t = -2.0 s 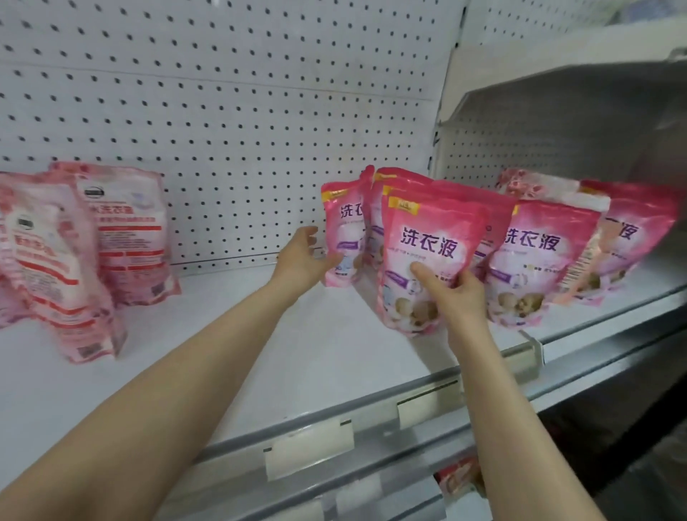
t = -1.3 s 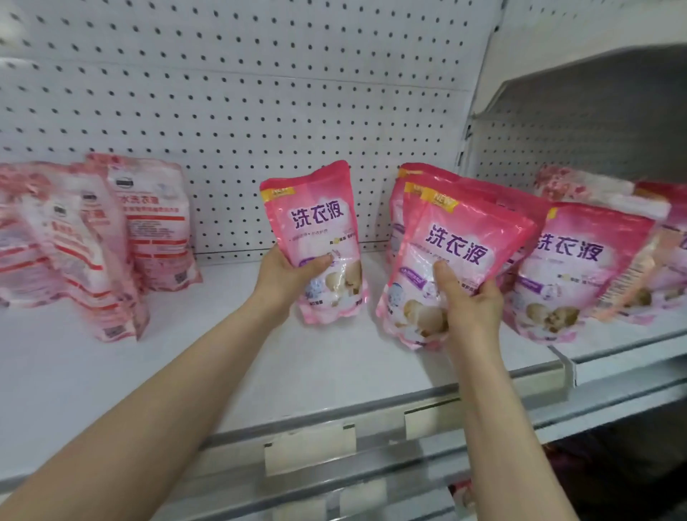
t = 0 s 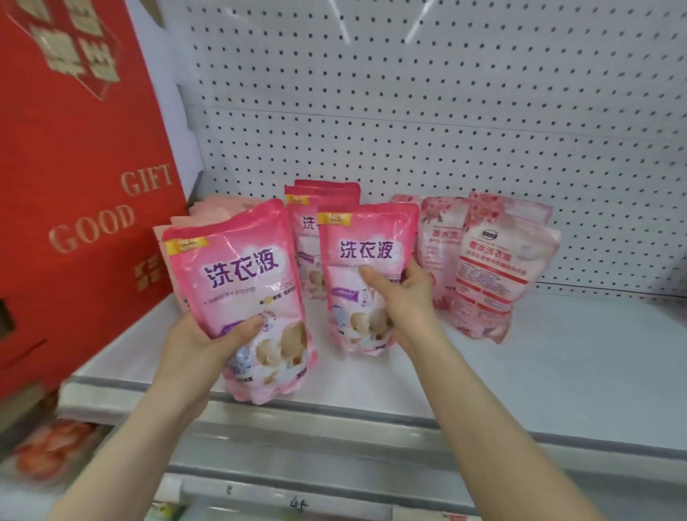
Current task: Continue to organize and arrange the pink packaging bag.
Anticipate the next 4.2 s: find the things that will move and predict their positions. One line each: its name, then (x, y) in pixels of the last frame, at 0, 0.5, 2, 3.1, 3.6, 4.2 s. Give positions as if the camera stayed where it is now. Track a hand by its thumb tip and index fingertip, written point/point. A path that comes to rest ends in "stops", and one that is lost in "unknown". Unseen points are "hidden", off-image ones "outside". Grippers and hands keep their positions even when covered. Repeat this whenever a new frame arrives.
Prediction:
hot pink baby detergent pouch: (365, 277) (317, 259) (361, 240) stops
hot pink baby detergent pouch: (247, 301) (225, 292) (302, 279) (310, 279) stops
pale pink floral detergent pouch: (499, 276) (499, 276) (499, 276) (616, 254) (661, 240) (661, 240)
pale pink floral detergent pouch: (442, 242) (442, 242) (442, 242) (452, 252) (429, 285) (416, 285)
pale pink floral detergent pouch: (406, 209) (406, 209) (406, 209) (406, 209) (406, 209) (516, 253)
pale pink floral detergent pouch: (513, 209) (513, 209) (513, 209) (513, 209) (505, 245) (526, 253)
left hand: (266, 328)/(250, 298) (236, 316)/(228, 291) (305, 325)/(263, 279) (445, 257)/(431, 248) (411, 286)/(403, 276) (397, 287)/(388, 277)
right hand: (362, 273)/(373, 258) (331, 226)/(333, 221) (377, 222)/(372, 209) (620, 240)/(621, 252) (503, 205)/(497, 182) (496, 207)/(479, 194)

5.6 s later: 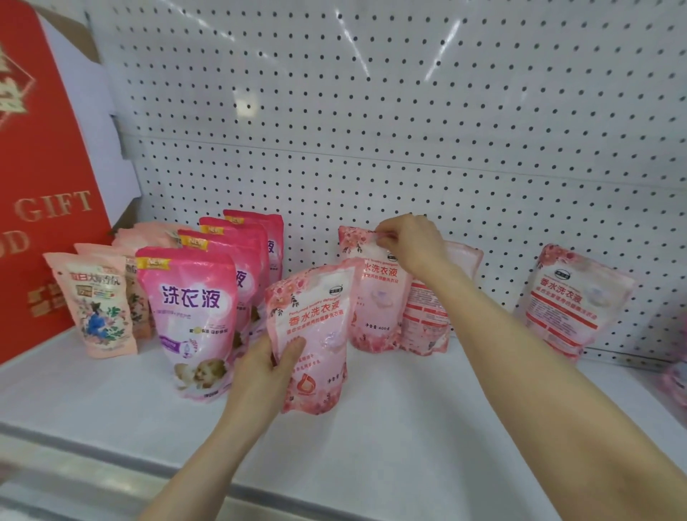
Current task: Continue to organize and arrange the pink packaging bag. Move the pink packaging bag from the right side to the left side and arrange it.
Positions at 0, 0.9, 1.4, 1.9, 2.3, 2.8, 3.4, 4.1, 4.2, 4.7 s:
pale pink floral detergent pouch: (574, 301) (574, 301) (574, 301) (574, 301) (574, 301) (574, 301) (574, 301) (629, 379) (638, 389) outside
pale pink floral detergent pouch: (313, 336) (359, 303) (361, 300) (354, 265) stops
pale pink floral detergent pouch: (376, 288) (374, 238) stops
pale pink floral detergent pouch: (435, 301) (435, 301) (441, 299) (463, 347) (393, 341) (359, 315) (353, 308) (370, 321) stops
left hand: (297, 339)/(297, 324) (354, 363)/(345, 321) (352, 353)/(345, 315) (346, 364)/(345, 325) (355, 388)/(344, 329) (362, 363)/(332, 315) (386, 388)/(354, 343) (623, 412)/(598, 380) (639, 422)/(602, 389) outside
right hand: (382, 237)/(375, 236) (373, 256)/(374, 259) (479, 259)/(453, 237) (468, 284)/(471, 272) (393, 275)/(407, 282) (378, 255)/(384, 262) (620, 288)/(652, 268) outside outside outside

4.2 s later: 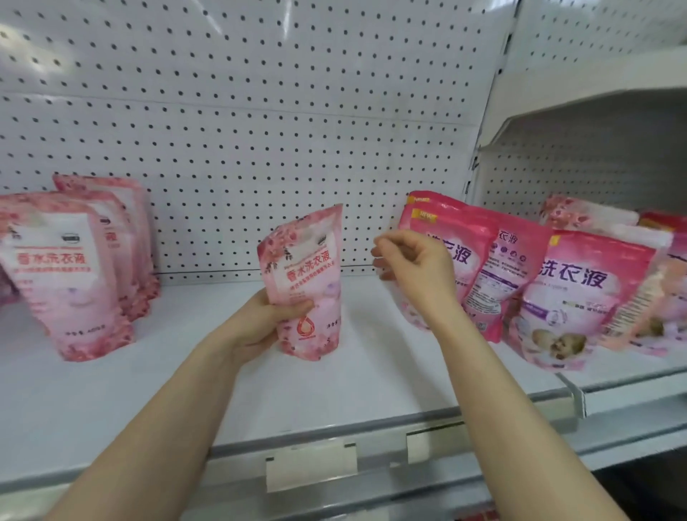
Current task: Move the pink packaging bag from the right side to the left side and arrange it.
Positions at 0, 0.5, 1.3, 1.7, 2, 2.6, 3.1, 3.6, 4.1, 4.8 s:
hot pink baby detergent pouch: (571, 299) (558, 296) (479, 289) stops
pale pink floral detergent pouch: (305, 284) (377, 291) (387, 291) (381, 290) (385, 292) (368, 290) (205, 339) outside outside (181, 263)
pale pink floral detergent pouch: (635, 236) (635, 236) (610, 276) (561, 300) (547, 313) (550, 315) (404, 331) (141, 301) (108, 299) (90, 322)
left hand: (316, 311)/(315, 293) (383, 295)/(377, 288) (380, 292)/(379, 286) (375, 290)/(374, 285) (378, 294)/(378, 288) (363, 290)/(364, 285) (186, 347)/(199, 331) outside outside (12, 236)/(8, 191)
right hand: (384, 244)/(375, 242) (589, 294)/(646, 284) (563, 274)/(586, 265) (592, 262)/(592, 259) (618, 240)/(598, 241) (561, 290)/(575, 279) (413, 292)/(421, 277) (73, 273)/(88, 267) (25, 273)/(42, 255) (166, 180)/(175, 184)

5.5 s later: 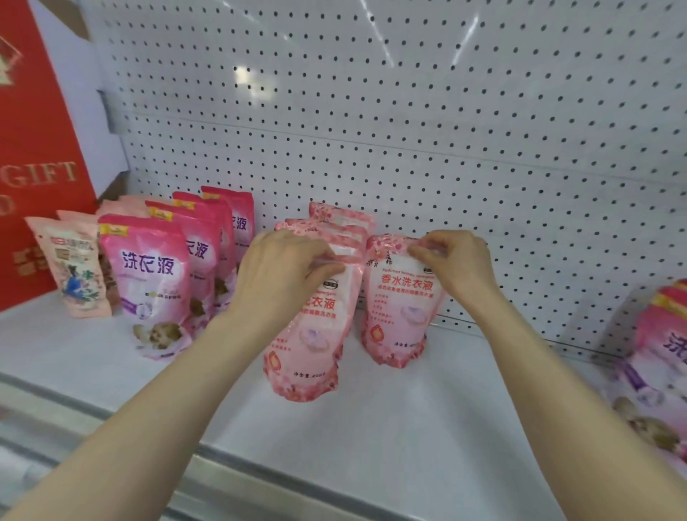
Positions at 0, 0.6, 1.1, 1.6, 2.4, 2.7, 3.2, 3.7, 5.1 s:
hot pink baby detergent pouch: outside outside outside outside outside (498, 403) (287, 362) (217, 308) (275, 259)
hot pink baby detergent pouch: (657, 376) (657, 376) (657, 376) (670, 396) (517, 395) (315, 388) (68, 348) (97, 308) (96, 311)
pale pink floral detergent pouch: (403, 301) (418, 281) stops
pale pink floral detergent pouch: (311, 328) (290, 299) stops
left hand: (344, 264)/(330, 263) (413, 353)/(429, 331) (649, 421)/(620, 364) outside/(683, 382) (545, 421)/(511, 379) (321, 413)/(297, 372) (59, 361)/(47, 335) (89, 314)/(76, 288) (75, 263)/(75, 245)
right hand: (411, 243)/(415, 246) (555, 401)/(565, 367) outside outside outside (487, 421)/(498, 390) (256, 380)/(275, 357) (198, 309)/(214, 290) (278, 216)/(269, 210)

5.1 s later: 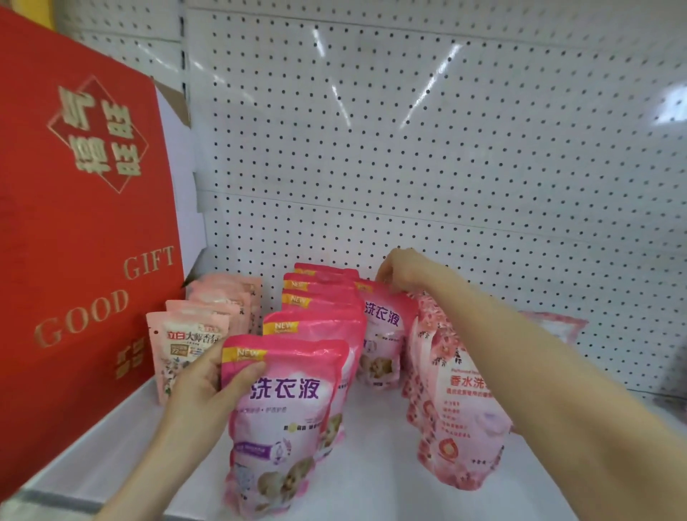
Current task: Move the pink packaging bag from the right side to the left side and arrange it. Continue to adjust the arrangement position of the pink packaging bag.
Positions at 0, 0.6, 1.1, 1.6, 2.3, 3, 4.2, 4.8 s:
pale pink floral detergent pouch: (553, 331) (553, 331) (543, 369) (569, 371) (569, 371) (569, 371) (581, 366) (592, 366)
pale pink floral detergent pouch: (446, 300) (446, 300) (446, 300) (446, 300) (472, 306) (491, 321) (497, 311) (497, 311)
pale pink floral detergent pouch: (435, 283) (435, 283) (435, 283) (439, 289) (478, 293) stops
pale pink floral detergent pouch: (470, 414) (470, 414) (469, 410) (459, 408) (460, 406) (463, 401) (534, 424) (542, 415)
left hand: (261, 368)/(264, 349) (281, 352)/(284, 317) (486, 409)/(444, 339) (485, 426)/(444, 368) (475, 446)/(437, 370) (485, 461)/(468, 411) (555, 479)/(520, 414) (556, 476)/(529, 420)
right hand: (395, 292)/(378, 287) (463, 273)/(445, 264) (567, 324)/(564, 327) (478, 294)/(471, 284) (490, 304)/(487, 302) (518, 332)/(515, 318) (594, 325)/(598, 332) (594, 324)/(587, 307)

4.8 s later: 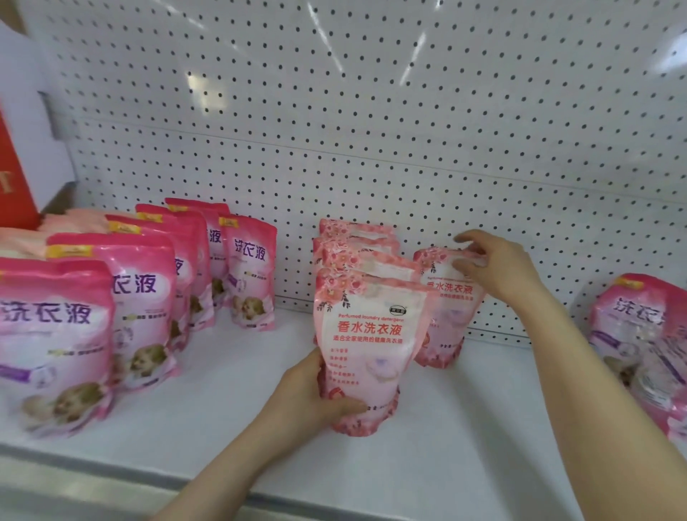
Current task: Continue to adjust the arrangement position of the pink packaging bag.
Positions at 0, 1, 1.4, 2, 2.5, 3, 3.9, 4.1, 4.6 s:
hot pink baby detergent pouch: (172, 274) (172, 274) (172, 274) (172, 274) (172, 274) (172, 274) (159, 242) (160, 241) (110, 224)
hot pink baby detergent pouch: (131, 306) (131, 306) (131, 306) (131, 306) (131, 306) (131, 306) (131, 306) (131, 306) (101, 301)
hot pink baby detergent pouch: (249, 271) (259, 269) (249, 241) (249, 241) (249, 241) (257, 230) (212, 210) stops
hot pink baby detergent pouch: (52, 342) (84, 347) (108, 368) (247, 316) (254, 299) (254, 299) (251, 291) (254, 282) (179, 278)
pale pink floral detergent pouch: (447, 306) (429, 264) stops
pale pink floral detergent pouch: (368, 352) (381, 337) stops
left hand: (360, 411)/(353, 357) (25, 327)/(41, 315) (59, 347)/(18, 364) (116, 274)/(118, 231) (113, 216)/(127, 212) (169, 218)/(184, 212) (159, 227)/(167, 227) (155, 230)/(164, 227) (14, 204)/(19, 188)
right hand: (455, 262)/(455, 245) (269, 221)/(261, 218) (76, 279)/(112, 291) (230, 265)/(251, 262) (238, 189)/(235, 177) (270, 216)/(262, 223) (259, 239)/(253, 243) (261, 234)/(256, 234) (135, 243)/(144, 243)

